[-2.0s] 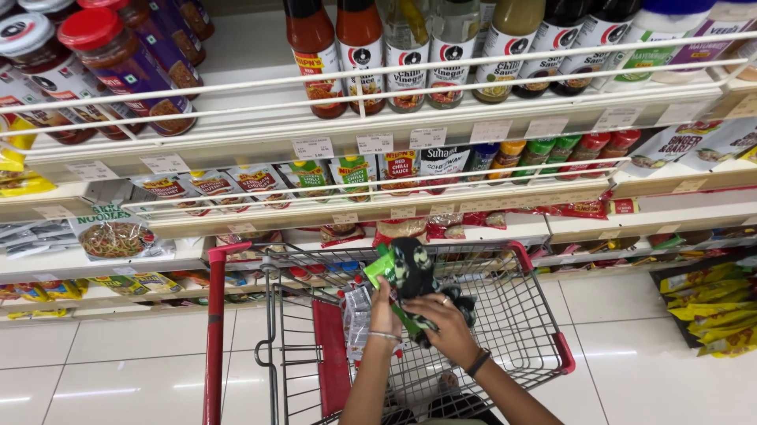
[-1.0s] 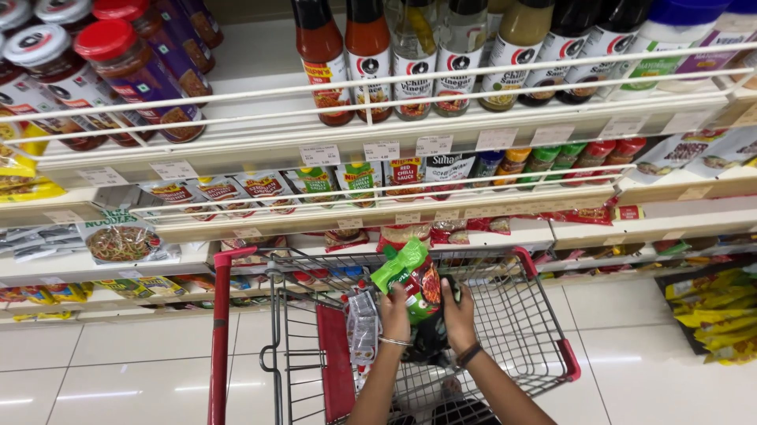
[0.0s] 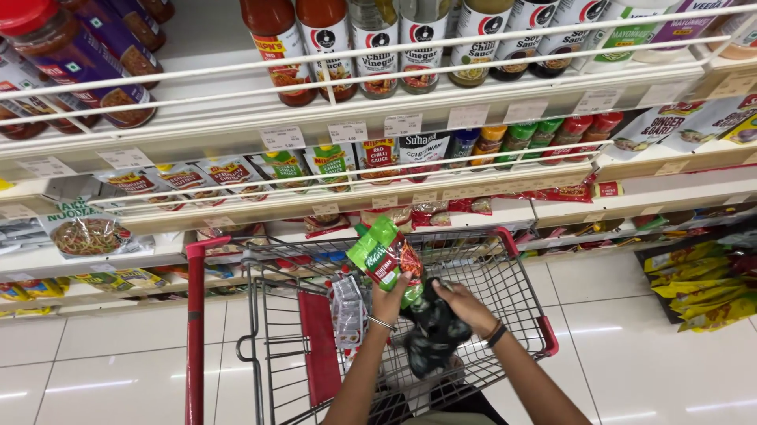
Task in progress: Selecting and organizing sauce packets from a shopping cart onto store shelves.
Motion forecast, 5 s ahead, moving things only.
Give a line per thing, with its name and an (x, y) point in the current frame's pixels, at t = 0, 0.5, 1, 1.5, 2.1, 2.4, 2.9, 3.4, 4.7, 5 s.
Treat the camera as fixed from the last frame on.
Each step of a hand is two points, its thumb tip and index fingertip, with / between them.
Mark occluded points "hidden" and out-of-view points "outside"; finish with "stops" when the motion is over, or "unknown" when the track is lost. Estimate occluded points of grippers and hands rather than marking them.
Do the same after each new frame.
green Knorr Schezwan sauce pouch: (389, 261) (464, 267) (492, 264) (490, 268) (447, 210) (337, 22) outside outside outside outside
black patterned cloth: (434, 331) (518, 285) (519, 280) (500, 277) stops
left hand: (408, 274)/(403, 263) (466, 282)/(465, 274) (498, 275)/(485, 259) (491, 271)/(487, 265) (469, 260)/(422, 213) (365, 124)/(259, 36) outside outside outside outside
right hand: (440, 282)/(446, 290) (515, 262)/(511, 247) (524, 272)/(519, 261) (518, 273)/(516, 258) (474, 234)/(484, 193) (393, 115)/outside outside outside outside outside

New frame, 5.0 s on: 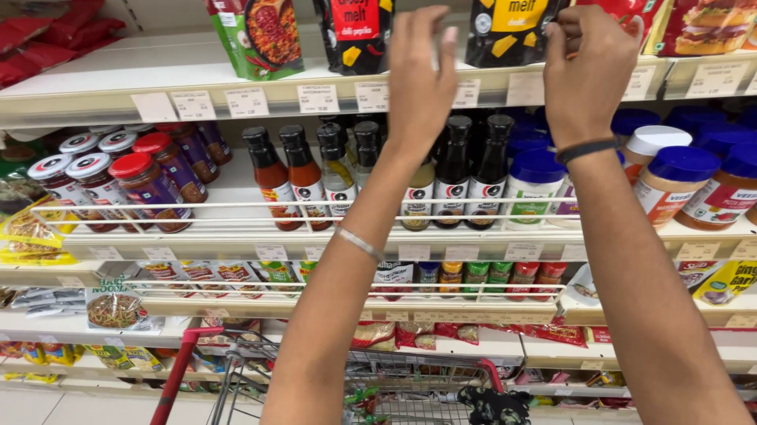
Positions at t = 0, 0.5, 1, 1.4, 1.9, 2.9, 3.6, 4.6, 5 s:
green Knorr Schezwan sauce pouch: (259, 35) (259, 35) (259, 35) (259, 35) (259, 35) (314, 41) (356, 28) hidden hidden
black and red cheesy melt pouch: (356, 31) (357, 32) (387, 31) (410, 30) (423, 39) (391, 29) (391, 29) hidden hidden
left hand: (455, 41)/(441, 6) (358, 53)/(310, 26) (361, 62)/(346, 10) (381, 47)/(371, 4) (393, 64)/(388, 12) (309, 58)/(290, 28) outside/(337, 27) (303, 113)/(303, 124) (340, 352)/(345, 350)
right hand: (553, 34)/(558, 25) (392, 36)/(402, 10) (447, 44)/(429, 10) (463, 48)/(446, 0) (479, 41)/(459, 27) (355, 41)/(350, 20) (387, 48)/(377, 31) unknown

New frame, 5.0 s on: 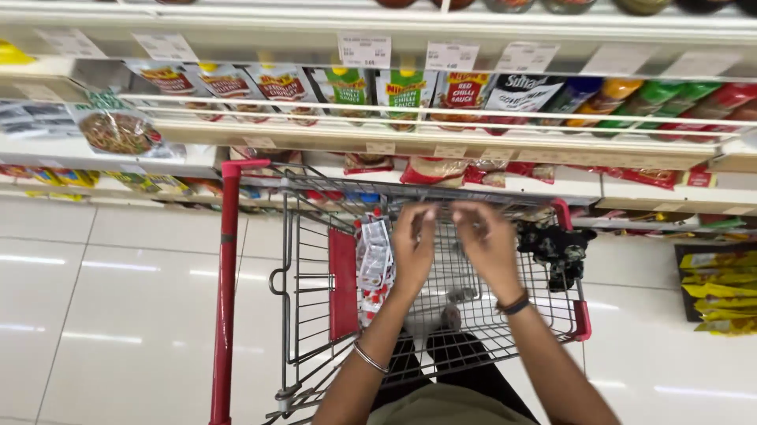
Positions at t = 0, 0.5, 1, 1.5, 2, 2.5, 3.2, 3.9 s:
green Knorr Schezwan sauce pouch: (433, 264) (430, 250) (457, 257) (453, 241) (462, 239) (447, 231) (433, 218) (446, 248)
black patterned cloth: (556, 250) (556, 250) (556, 250) (536, 237) (488, 275) (469, 261) (465, 263) (467, 238)
left hand: (432, 213)/(437, 210) (423, 264)/(417, 245) (454, 265)/(453, 261) (447, 243)/(450, 241) (438, 233)/(467, 235) (419, 227)/(452, 235) (405, 215)/(426, 203) (433, 235)/(452, 237)
right hand: (462, 216)/(455, 207) (441, 260)/(441, 248) (481, 242)/(477, 241) (559, 251)/(550, 230) (478, 247)/(469, 227) (455, 249)/(442, 231) (473, 227)/(475, 203) (465, 226)/(461, 198)

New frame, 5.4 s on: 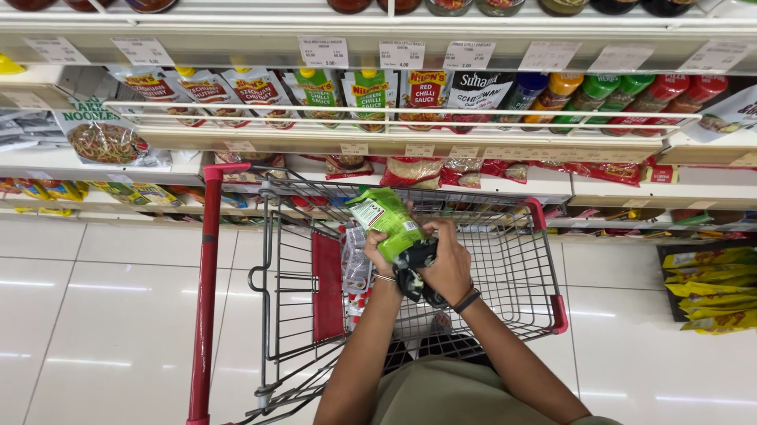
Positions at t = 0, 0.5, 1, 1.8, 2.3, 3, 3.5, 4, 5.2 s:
green Knorr Schezwan sauce pouch: (387, 223) (396, 220) (432, 217) (502, 230) (508, 247) (507, 199) outside hidden hidden
black patterned cloth: (418, 269) (469, 263) (489, 260) (561, 225) (570, 228) (597, 274) stops
left hand: (380, 236)/(393, 200) (387, 239)/(406, 201) (422, 231)/(450, 205) (506, 240)/(500, 211) (511, 248)/(505, 225) (506, 219)/(479, 156) outside unknown
right hand: (412, 256)/(429, 225) (460, 239)/(490, 226) (496, 278)/(498, 265) (539, 243)/(542, 222) (544, 242)/(537, 231) (523, 213)/(516, 194) outside unknown

